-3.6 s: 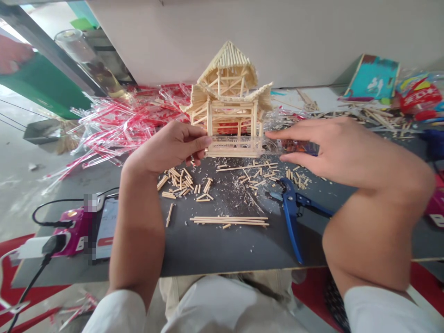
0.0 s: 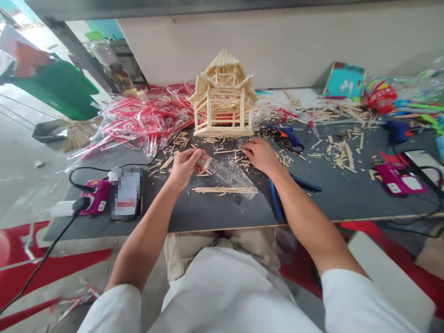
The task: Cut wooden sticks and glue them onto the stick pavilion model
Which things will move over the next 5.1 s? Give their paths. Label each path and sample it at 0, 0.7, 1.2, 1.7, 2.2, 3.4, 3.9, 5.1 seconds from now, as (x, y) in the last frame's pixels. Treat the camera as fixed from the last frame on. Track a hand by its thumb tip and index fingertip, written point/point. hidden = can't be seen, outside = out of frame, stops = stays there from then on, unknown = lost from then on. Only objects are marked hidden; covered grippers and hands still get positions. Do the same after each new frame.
wooden stick: (234, 151) (235, 152) (226, 160) (231, 148) (233, 163) (226, 158) (222, 160) (218, 161)
right hand: (245, 149)/(242, 148) (245, 154)/(245, 157) (232, 168)/(234, 169) (232, 163)/(235, 161) (228, 168)/(219, 165) (232, 156)/(229, 154) (228, 167)/(227, 169) (223, 168)/(224, 171)

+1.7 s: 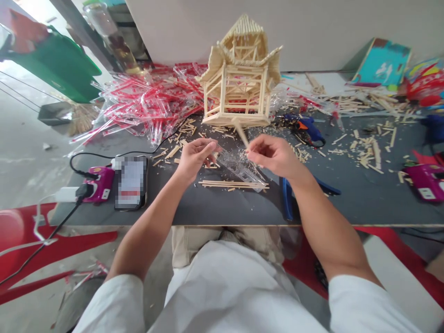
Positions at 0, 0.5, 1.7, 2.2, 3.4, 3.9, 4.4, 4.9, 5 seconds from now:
clear plastic ruler: (238, 168) (238, 174) (241, 170) (235, 165) (232, 167) (233, 166) (227, 159) stops
wooden stick: (245, 140) (246, 157) (238, 150) (233, 152) (229, 154) (227, 152) (224, 148) stops
left hand: (219, 143)/(216, 145) (221, 144)/(222, 145) (219, 141)/(219, 145) (215, 139)/(215, 144) stops
right hand: (246, 157)/(249, 154) (240, 162)/(231, 159) (246, 149)/(242, 147) (239, 160)/(237, 163) (235, 161)/(234, 164) (230, 156)/(231, 157) (228, 151)/(229, 153) (232, 152)/(232, 155) (232, 152)/(232, 155)

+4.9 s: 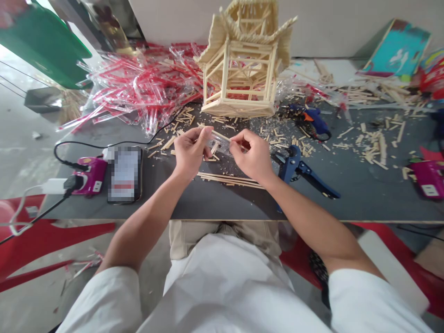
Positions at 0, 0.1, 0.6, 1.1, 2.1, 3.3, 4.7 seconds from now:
clear plastic ruler: (226, 149) (226, 149) (226, 149) (226, 149) (227, 151) (230, 160) (236, 164)
wooden stick: (223, 138) (225, 138) (225, 139) (224, 139) (225, 140) (232, 148) (254, 132)
left hand: (212, 126)/(213, 134) (212, 126)/(213, 134) (213, 127)/(214, 135) (213, 127)/(213, 137) (214, 128)/(214, 134) (224, 148)/(225, 152) (227, 150)/(229, 143)
right hand: (233, 143)/(232, 147) (233, 143)/(232, 147) (233, 143)/(235, 149) (233, 144)/(234, 149) (234, 147)/(236, 150) (235, 152)/(240, 155) (290, 182)/(289, 177)

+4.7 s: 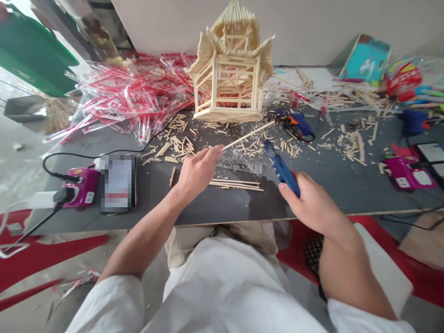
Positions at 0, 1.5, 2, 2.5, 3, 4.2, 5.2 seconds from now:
blue-handled cutter: (283, 171) (241, 169) (241, 169) (240, 168) (240, 168) (247, 170) (299, 166)
wooden stick: (244, 137) (246, 144) (245, 143) (244, 144) (244, 143) (232, 163) (231, 148)
left hand: (220, 155)/(222, 148) (221, 161)/(224, 158) (222, 161)/(224, 158) (220, 162)/(223, 158) (222, 161)/(223, 157) (227, 169)/(226, 171) (214, 150)/(226, 147)
right hand: (280, 182)/(279, 178) (239, 180)/(236, 175) (239, 180)/(236, 176) (238, 180)/(235, 176) (238, 175)/(241, 184) (249, 176)/(260, 190) (291, 173)/(311, 157)

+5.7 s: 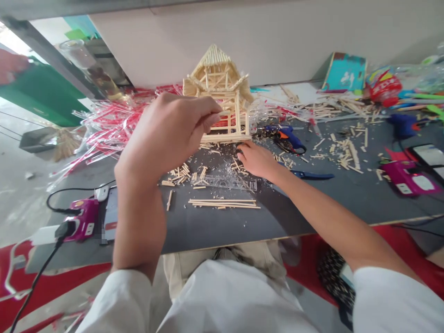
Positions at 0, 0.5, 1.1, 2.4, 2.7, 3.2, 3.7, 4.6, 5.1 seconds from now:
clear plastic ruler: (230, 183) (230, 183) (230, 183) (230, 183) (230, 183) (230, 183) (230, 183) (224, 170) (224, 160)
wooden stick: (224, 113) (214, 118) (233, 124) (219, 120) (198, 150) (198, 169) hidden hidden hidden
bunch of long wooden sticks: (224, 203) (224, 203) (224, 203) (224, 203) (224, 203) (224, 203) (227, 200) (223, 177) (225, 166)
left hand: (219, 117)/(215, 124) (208, 119)/(207, 125) (227, 121)/(225, 126) (212, 127)/(219, 129) (197, 159)/(203, 155) (202, 173)/(200, 176) (225, 200)/(221, 199) (212, 181)/(216, 179) (216, 171)/(219, 169)
right hand: (239, 153)/(237, 151) (241, 162)/(239, 165) (251, 125)/(249, 129) (250, 169)/(247, 173) (245, 173)/(246, 174) (245, 167)/(247, 169) (241, 166)/(240, 165) (241, 162)/(239, 161) (241, 161)/(238, 160)

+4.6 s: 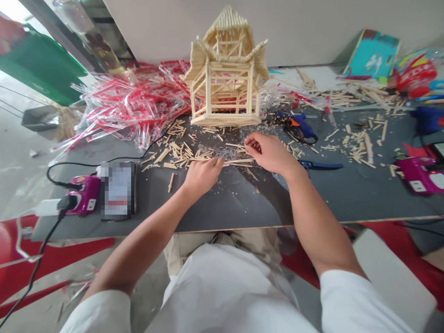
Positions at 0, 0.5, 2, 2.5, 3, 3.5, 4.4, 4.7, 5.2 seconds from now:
clear plastic ruler: (229, 155) (229, 145) (235, 146) (235, 146) (235, 146) (235, 146) hidden hidden hidden
blue-handled cutter: (305, 166) (305, 166) (305, 166) (305, 166) (302, 174) (294, 176) (227, 177) (226, 176) (225, 180)
wooden stick: hidden hidden hidden hidden (229, 165) (228, 164) (216, 164) stops
bunch of long wooden sticks: (228, 162) (230, 150) (215, 156) (238, 155) stops
left hand: (216, 166)/(220, 164) (220, 156)/(224, 154) (192, 140)/(191, 137) (220, 162)/(221, 158) (228, 169)/(226, 162) (226, 164)/(225, 165) (218, 167)/(212, 167) (218, 166)/(210, 154) (216, 172)/(220, 153)
right hand: (247, 147)/(245, 147) (248, 146)/(244, 145) (240, 161)/(230, 154) (284, 154)/(285, 144) (298, 180)/(312, 163) (296, 179)/(293, 190) (231, 189)/(229, 187) (232, 190)/(229, 185) (231, 195)/(227, 186)

